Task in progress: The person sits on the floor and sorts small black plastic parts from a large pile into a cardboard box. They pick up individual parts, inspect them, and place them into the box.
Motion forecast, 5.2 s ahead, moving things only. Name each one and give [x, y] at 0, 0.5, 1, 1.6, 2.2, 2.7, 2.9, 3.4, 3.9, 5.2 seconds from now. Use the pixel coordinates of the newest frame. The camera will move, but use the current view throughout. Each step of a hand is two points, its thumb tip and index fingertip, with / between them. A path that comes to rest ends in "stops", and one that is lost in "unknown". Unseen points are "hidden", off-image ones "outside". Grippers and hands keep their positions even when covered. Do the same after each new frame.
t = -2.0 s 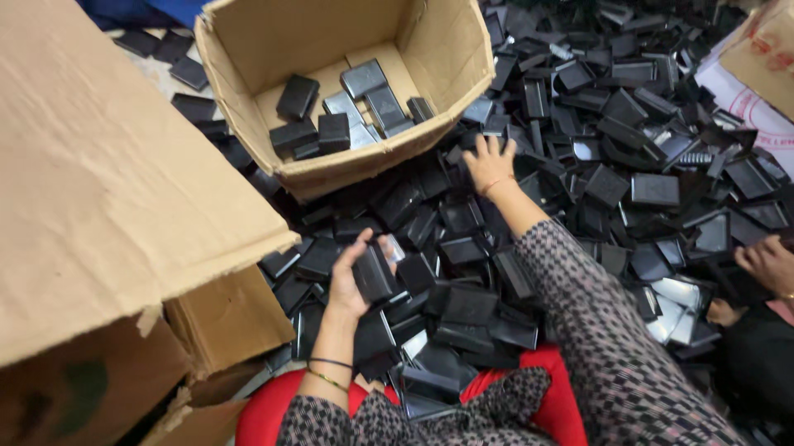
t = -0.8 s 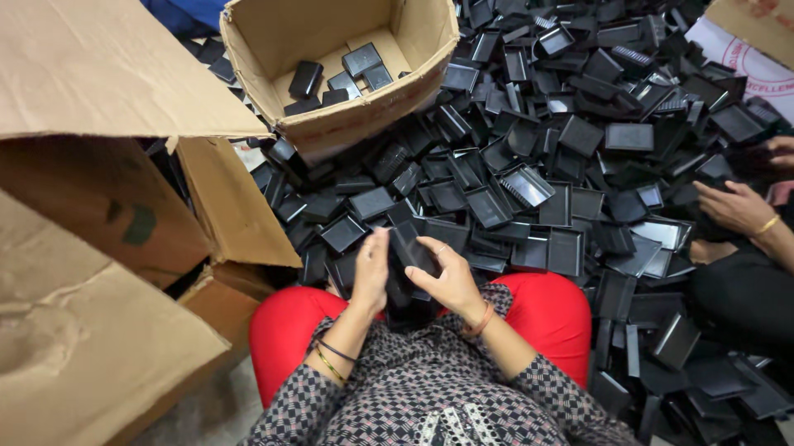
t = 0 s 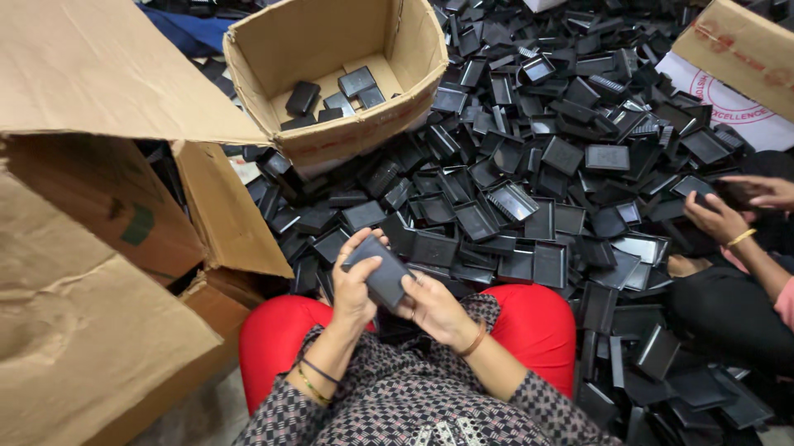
black plastic case: [380, 270] [393, 296] hidden hidden hidden hidden hidden [365, 74] stops
black plastic case: hidden hidden hidden [397, 299] [399, 289] [398, 287] [399, 286] [384, 235] [347, 79] hidden
left hand: [379, 259]/[370, 231] [382, 278]/[378, 279] [327, 283]/[333, 279] [400, 280]/[386, 264] [380, 288]/[390, 281] [347, 244]/[387, 241] [380, 250]/[385, 238] [355, 255]/[358, 234] [340, 275]/[345, 269] [351, 249]/[372, 241]
right hand: [407, 279]/[389, 274] [408, 299]/[404, 283] [402, 152]/[407, 131] [400, 313]/[395, 287] [411, 275]/[413, 252] [397, 304]/[404, 267] [393, 305]/[401, 266] [408, 252]/[416, 229] [430, 222]/[440, 225] [396, 285]/[400, 251]

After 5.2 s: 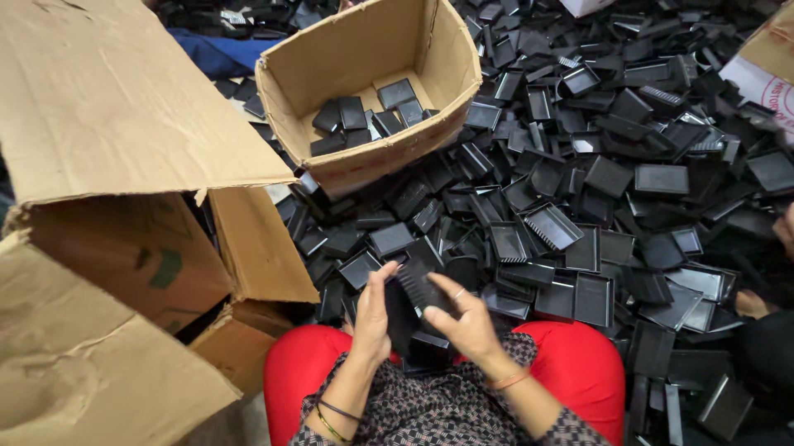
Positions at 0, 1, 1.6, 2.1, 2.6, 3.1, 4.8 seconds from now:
ribbed black plastic case: [419, 292] [420, 240] hidden hidden hidden hidden hidden
black plastic case half: hidden hidden hidden [375, 261] [382, 267] [405, 280] hidden
ribbed black plastic case: hidden hidden hidden hidden hidden [509, 298] [424, 246]
left hand: [377, 276]/[400, 266] [356, 261]/[368, 257] [392, 234]/[398, 251] [362, 240]/[371, 241] [365, 234]/[371, 232] [378, 237]/[405, 244] [362, 275]/[370, 275]
right hand: [424, 315]/[428, 278] [442, 269]/[452, 243] [429, 255]/[439, 250] [417, 220]/[419, 210] [451, 231]/[434, 214] [505, 333]/[513, 292] [443, 271]/[457, 246]

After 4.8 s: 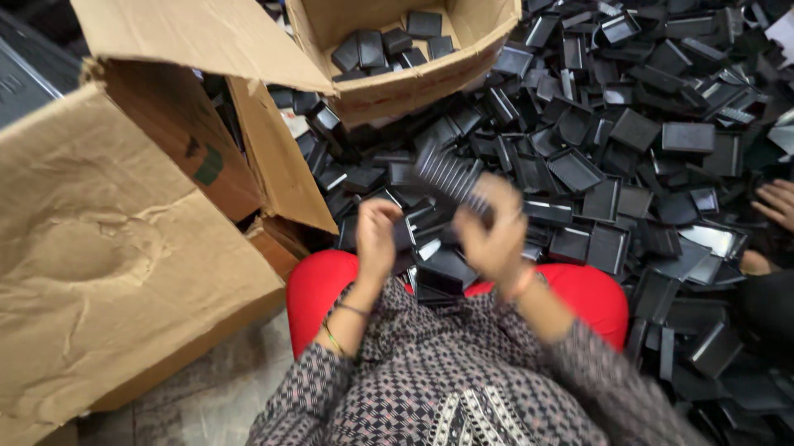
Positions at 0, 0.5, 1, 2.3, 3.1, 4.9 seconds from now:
black plastic case: hidden [402, 177] [418, 204] [429, 233] [417, 238] hidden
left hand: [382, 209]/[389, 212] [336, 193]/[363, 196] [377, 198]/[396, 197] [399, 205]/[417, 204] [419, 223]/[403, 210] outside
right hand: [465, 206]/[483, 181] [401, 181]/[392, 146] [415, 184]/[407, 194] [425, 250]/[436, 227] [415, 253]/[424, 234] [551, 281]/[565, 269]

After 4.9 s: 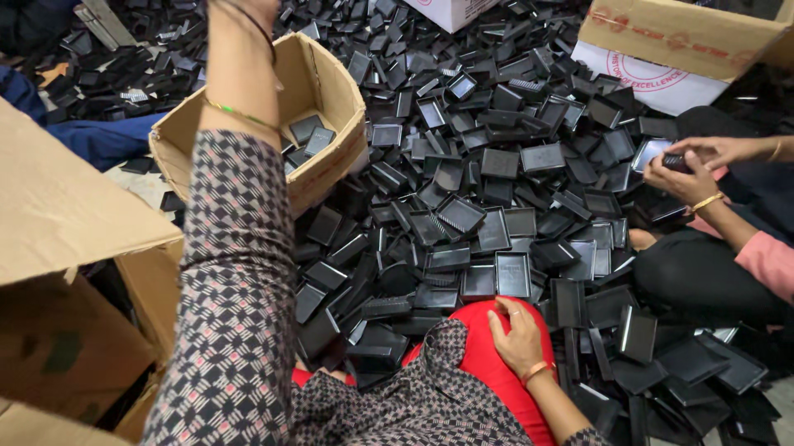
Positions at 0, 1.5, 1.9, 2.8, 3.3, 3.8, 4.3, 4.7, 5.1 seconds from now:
black plastic case half: hidden [379, 274] [380, 288] [369, 382] [305, 368] [362, 363] [349, 370] hidden hidden
ribbed black plastic case: hidden hidden hidden hidden [376, 290] [367, 342] [362, 352] [359, 365] [360, 362]
left hand: outside [386, 262]/[371, 261] [378, 271]/[363, 270] [353, 363]/[352, 353] [292, 356]/[287, 326] [341, 317]/[356, 318] [309, 327]/[343, 306] [307, 330]/[347, 327] [347, 330]/[336, 351]
right hand: [490, 315]/[498, 299] [488, 304]/[491, 298] [485, 282]/[489, 276] [382, 362]/[381, 334] [385, 296]/[385, 286] [377, 362]/[375, 340] [368, 381]/[373, 347] [362, 409]/[365, 362] [371, 378]/[370, 360]

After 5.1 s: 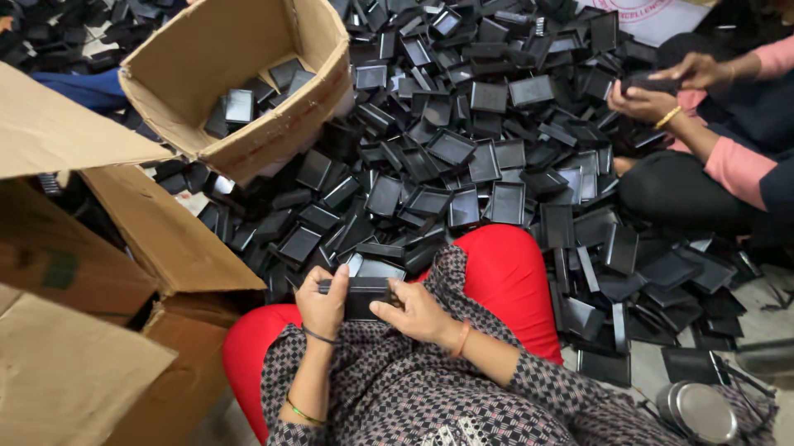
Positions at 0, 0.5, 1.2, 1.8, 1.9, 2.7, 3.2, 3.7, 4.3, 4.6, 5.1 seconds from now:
ribbed black plastic case: [360, 296] [317, 154] hidden hidden hidden hidden hidden hidden hidden hidden hidden
black plastic case half: hidden hidden hidden [404, 219] [411, 226] [306, 224] [363, 273] hidden hidden hidden hidden
ribbed black plastic case: hidden hidden hidden hidden hidden hidden [390, 228] [389, 233] [369, 260] [362, 257] [391, 232]
left hand: [344, 269]/[335, 290] [279, 281]/[298, 283] [285, 295]/[297, 301] [336, 277]/[345, 286] [346, 273]/[356, 283] [304, 207]/[281, 199] [346, 227]/[366, 236] [356, 219]/[384, 224] [326, 235]/[357, 235] [321, 227]/[353, 227] [379, 211]/[368, 223]
right hand: [372, 307]/[369, 293] [333, 177]/[343, 148] [359, 185]/[367, 154] [390, 232]/[398, 209] [399, 229]/[404, 215] [355, 212]/[362, 223] [410, 213]/[401, 213] [392, 248]/[393, 223] [378, 270]/[378, 246] [369, 275]/[372, 247] [404, 234]/[400, 235]

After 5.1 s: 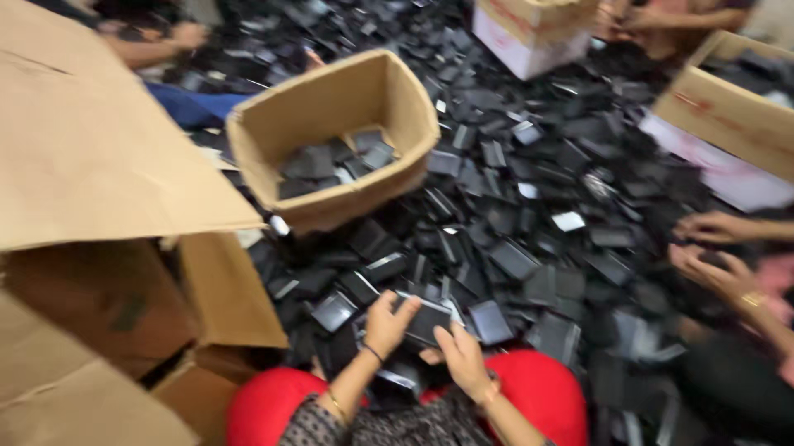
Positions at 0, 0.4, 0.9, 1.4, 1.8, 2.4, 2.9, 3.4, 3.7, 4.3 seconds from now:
black plastic case half: hidden hidden [438, 245] [363, 304] [388, 323] [392, 320] hidden hidden hidden hidden
ribbed black plastic case: hidden hidden hidden hidden [445, 238] [401, 288] [374, 311] [392, 317] [369, 123] hidden
left hand: [419, 296]/[404, 304] [339, 157]/[296, 143] [386, 303]/[384, 298] [352, 278]/[350, 263] [386, 282]/[396, 293] [379, 279]/[399, 286] [341, 280]/[371, 287] [367, 276]/[368, 299] [325, 271]/[349, 274] [364, 278]/[376, 286]
right hand: [437, 326]/[432, 325] [440, 328]/[445, 316] [450, 253]/[459, 236] [394, 276]/[407, 264] [430, 245]/[444, 249] [405, 309]/[411, 285] [377, 344]/[385, 301] [394, 328]/[401, 309] [376, 163]/[385, 140] [507, 271]/[510, 257]

